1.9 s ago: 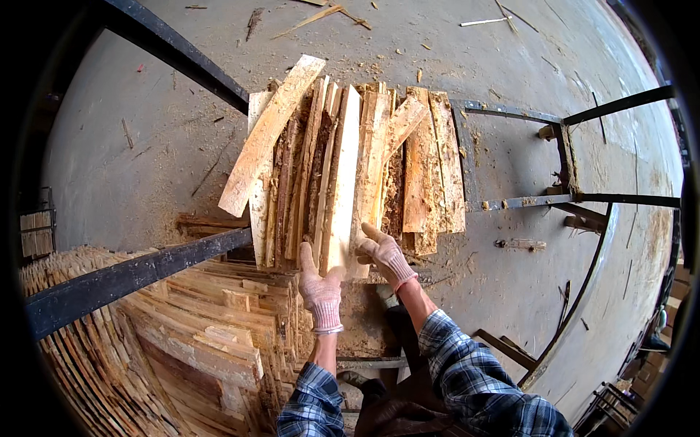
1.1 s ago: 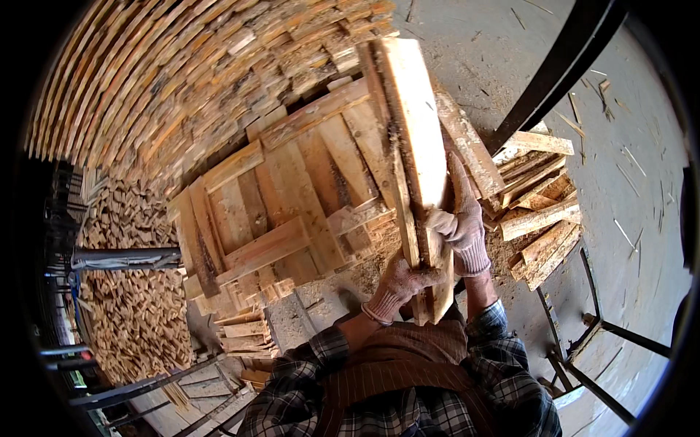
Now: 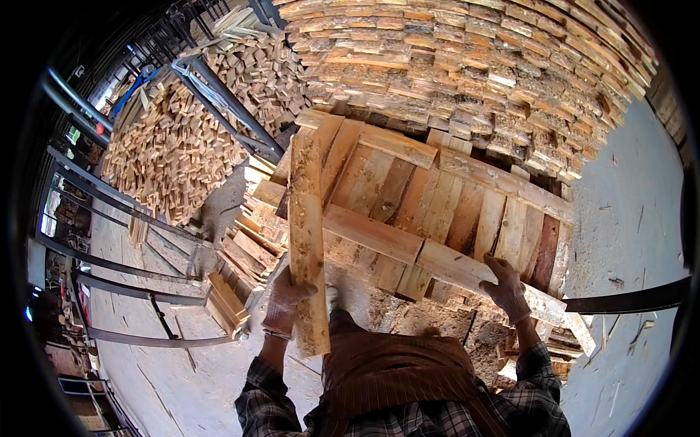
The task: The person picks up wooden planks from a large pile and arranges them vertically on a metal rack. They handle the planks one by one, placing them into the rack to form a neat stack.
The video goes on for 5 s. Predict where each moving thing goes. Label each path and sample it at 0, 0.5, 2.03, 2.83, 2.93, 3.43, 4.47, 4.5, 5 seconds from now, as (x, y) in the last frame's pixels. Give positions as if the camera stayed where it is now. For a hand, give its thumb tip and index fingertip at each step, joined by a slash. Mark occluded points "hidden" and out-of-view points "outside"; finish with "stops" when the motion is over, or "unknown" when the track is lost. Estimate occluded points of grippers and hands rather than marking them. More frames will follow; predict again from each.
long pale plank: (487, 280) (501, 283) stops
long yellow-brown plank: (307, 240) (281, 161) (284, 154) (290, 154) (283, 160) stops
short orange-brown board: hidden hidden hidden hidden hidden (199, 311) (215, 306) (215, 305) (223, 304)
short pale board: hidden hidden hidden hidden hidden (203, 306) (214, 300) (214, 299) (229, 305)
short yellow board: hidden hidden hidden hidden hidden (205, 301) (223, 302) (223, 303) (236, 308)
medium pale tan board: hidden hidden hidden hidden hidden (207, 292) (219, 291) (218, 291) (229, 295)
left hand: (309, 284)/(306, 265) (285, 175)/(276, 167) (278, 163)/(278, 161) (285, 160)/(285, 160) (279, 164)/(270, 160) (283, 329)/(271, 327) (227, 318)/(229, 321) (228, 317)/(230, 320) (243, 330)/(254, 334)
right hand: (478, 287)/(482, 256) (348, 196)/(369, 179) (335, 191)/(352, 173) (343, 228)/(333, 200) (341, 237)/(333, 208) (351, 237)/(342, 204) (240, 310)/(246, 310) (240, 310)/(247, 310) (252, 319)/(260, 320)

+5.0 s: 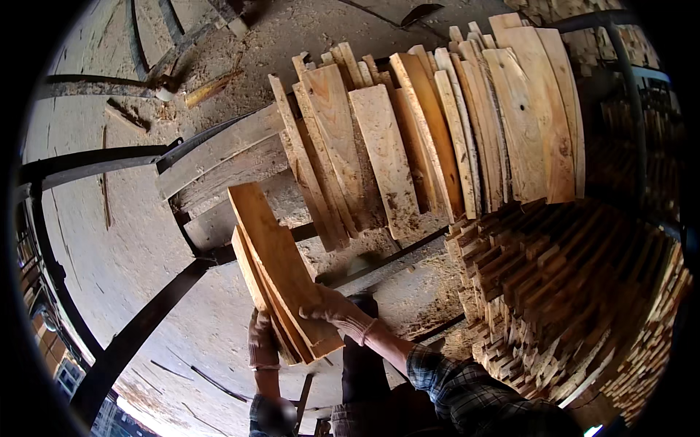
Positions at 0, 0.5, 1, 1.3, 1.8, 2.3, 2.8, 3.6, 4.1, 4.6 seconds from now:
short orange-brown board: (260, 295) outside (627, 370) (610, 372) (621, 350) (622, 318) (632, 333) (596, 362) (600, 376) (600, 376)
short pale board: (271, 293) outside (611, 412) (605, 390) (621, 381) stops
short yellow board: (278, 286) outside (604, 375) (587, 375) (584, 370) (592, 357) (607, 349) (612, 367) stops
medium pale tan board: (282, 268) outside (613, 413) (602, 402) (581, 406) (582, 409) (582, 409) (582, 409) (584, 407) (571, 410)
left hand: (260, 310)/(267, 301) outside/(366, 433) (613, 370)/(613, 352) (605, 361)/(606, 341) (613, 340)/(616, 325) (621, 313)/(621, 290) (624, 331)/(627, 319) (634, 266)/(636, 242) (602, 367)/(616, 343) (559, 383)/(568, 365)
right hand: (299, 309)/(300, 294) outside/(436, 427) (584, 409)/(594, 391) (580, 390)/(585, 379) (556, 401)/(565, 401) (582, 363)/(590, 356) (596, 355)/(602, 347) (580, 365)/(584, 355) (567, 396)/(568, 398) (544, 409)/(553, 406)

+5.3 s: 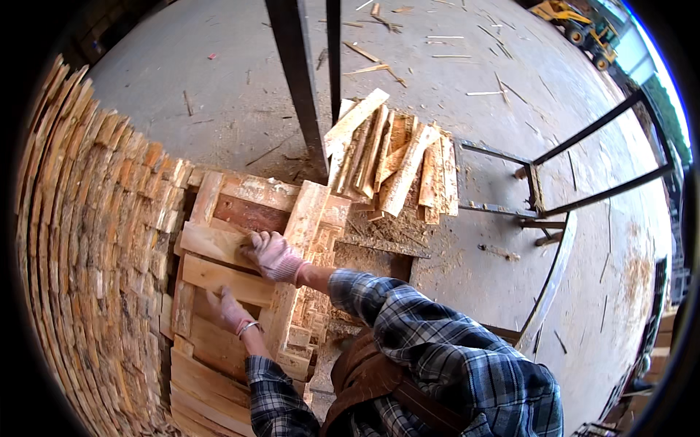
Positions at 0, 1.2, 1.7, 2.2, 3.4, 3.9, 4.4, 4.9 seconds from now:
long yellowish plank: hidden (371, 152) (377, 215) (318, 225) (222, 362) stops
long plank with dark bark streak: hidden (373, 157) (384, 216) (334, 216) (230, 336) stops
long sawdust-covered plank: hidden (384, 153) (396, 201) (342, 219) (218, 333) (217, 280) (234, 265) (217, 262)
left hand: (222, 290)/(209, 291) (367, 192)/(347, 184) (376, 242)/(389, 249) (344, 313)/(347, 294) (236, 371)/(212, 378) (239, 370)/(218, 375) stops
right hand: (247, 257)/(247, 246) (378, 184)/(371, 190) (398, 211)/(392, 223) (354, 254)/(345, 255) (225, 326)/(229, 323) (235, 263)/(225, 258) (246, 254)/(239, 247) (203, 321)/(185, 305)

